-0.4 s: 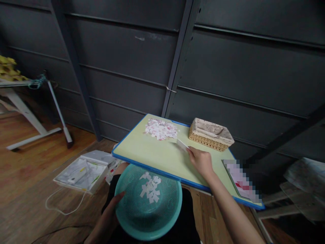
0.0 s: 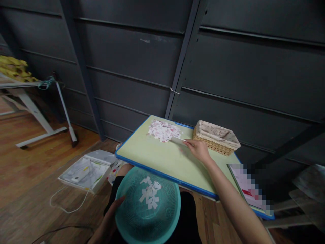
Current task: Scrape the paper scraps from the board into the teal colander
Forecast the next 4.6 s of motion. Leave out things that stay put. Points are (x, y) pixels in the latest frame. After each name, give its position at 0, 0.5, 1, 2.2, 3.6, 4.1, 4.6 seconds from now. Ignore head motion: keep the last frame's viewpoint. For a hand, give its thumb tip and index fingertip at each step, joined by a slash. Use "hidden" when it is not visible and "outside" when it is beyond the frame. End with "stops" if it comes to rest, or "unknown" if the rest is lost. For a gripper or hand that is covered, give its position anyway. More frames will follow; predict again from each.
white plastic scraper: (178, 141) (183, 141) (172, 137) (175, 143) (178, 143) (178, 143) (171, 148)
right hand: (186, 142)/(183, 142) (189, 140)/(188, 142) (178, 132)/(175, 130) (179, 135)/(177, 135) (181, 135)/(179, 135) (180, 136)/(178, 135) (174, 139)/(172, 139)

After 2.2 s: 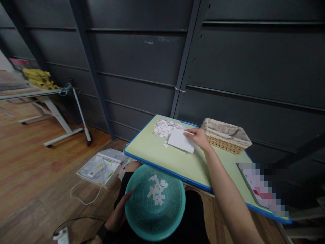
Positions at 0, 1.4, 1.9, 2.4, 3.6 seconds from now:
white plastic scraper: (181, 141) (184, 142) (183, 141) (176, 146) (173, 150)
small clump of paper scraps: (166, 144) (166, 144) (166, 144) (163, 151) (159, 161)
left hand: (133, 190)/(137, 188) (133, 190)/(139, 189) (133, 191)/(140, 189) (131, 186)/(135, 183) (131, 183)/(137, 182)
right hand: (184, 133)/(182, 133) (186, 133)/(184, 133) (186, 134)/(184, 134) (179, 137)/(178, 137) (174, 144)/(173, 143)

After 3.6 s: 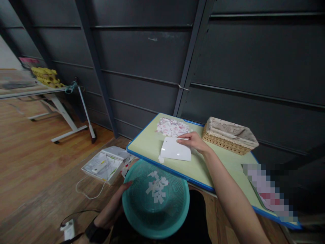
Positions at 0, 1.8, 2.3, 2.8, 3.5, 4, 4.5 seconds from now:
white plastic scraper: (176, 149) (183, 140) (188, 141) (183, 149) (181, 143) (181, 146) (179, 150)
small clump of paper scraps: hidden (170, 147) (170, 147) (168, 155) (167, 154) (166, 157) (166, 161)
right hand: (177, 142)/(175, 142) (186, 132)/(185, 132) (191, 132)/(189, 133) (184, 138)/(182, 139) (184, 134)/(182, 135) (182, 137)/(181, 137) (181, 145)/(179, 143)

